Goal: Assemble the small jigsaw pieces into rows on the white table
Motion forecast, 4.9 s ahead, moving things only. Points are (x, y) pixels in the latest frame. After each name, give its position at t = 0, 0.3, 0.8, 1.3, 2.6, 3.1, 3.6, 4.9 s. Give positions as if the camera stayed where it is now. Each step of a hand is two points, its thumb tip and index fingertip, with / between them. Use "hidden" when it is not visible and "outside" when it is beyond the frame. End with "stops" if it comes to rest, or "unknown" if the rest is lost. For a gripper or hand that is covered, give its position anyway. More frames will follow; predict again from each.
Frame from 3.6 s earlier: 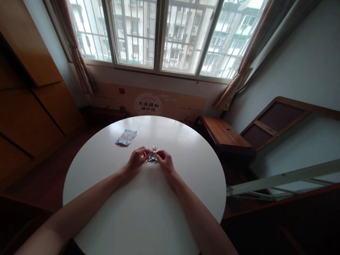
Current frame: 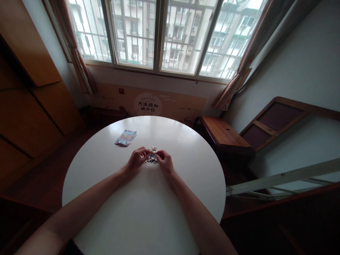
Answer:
small jigsaw piece: hidden hidden hidden hidden (153, 152) (169, 149) (170, 151) hidden
right hand: (156, 155)/(155, 155) (156, 155)/(155, 155) (156, 155)/(155, 155) (156, 154)/(156, 154) (156, 154)/(155, 154) (173, 150)/(172, 151) (172, 153)/(172, 153) (163, 141)/(166, 137)

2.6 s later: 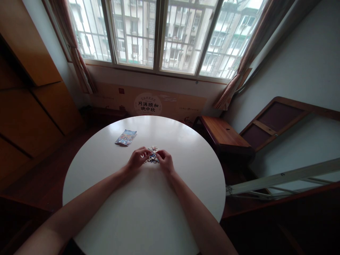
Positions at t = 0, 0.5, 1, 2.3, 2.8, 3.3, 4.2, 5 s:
small jigsaw piece: (154, 152) (169, 149) (170, 151) hidden hidden hidden (167, 136) (167, 136)
right hand: (156, 154)/(155, 154) (173, 150)/(172, 151) (172, 152)/(172, 153) (163, 141)/(166, 137) (161, 141)/(167, 136) (162, 140)/(167, 135) (158, 156)/(155, 154) (157, 156)/(154, 155)

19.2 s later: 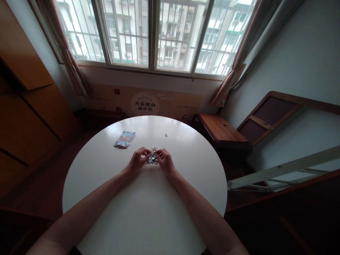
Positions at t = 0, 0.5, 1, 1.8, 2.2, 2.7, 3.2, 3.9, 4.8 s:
small jigsaw piece: hidden hidden hidden hidden (152, 151) (146, 142) (146, 143) (146, 133) (146, 133)
left hand: (151, 154)/(151, 155) (151, 154)/(151, 155) (151, 154)/(151, 156) (151, 154)/(151, 156) (150, 154)/(151, 155) (144, 143)/(143, 143) (143, 146)/(146, 145) (149, 140)/(147, 135) (143, 150)/(143, 151)

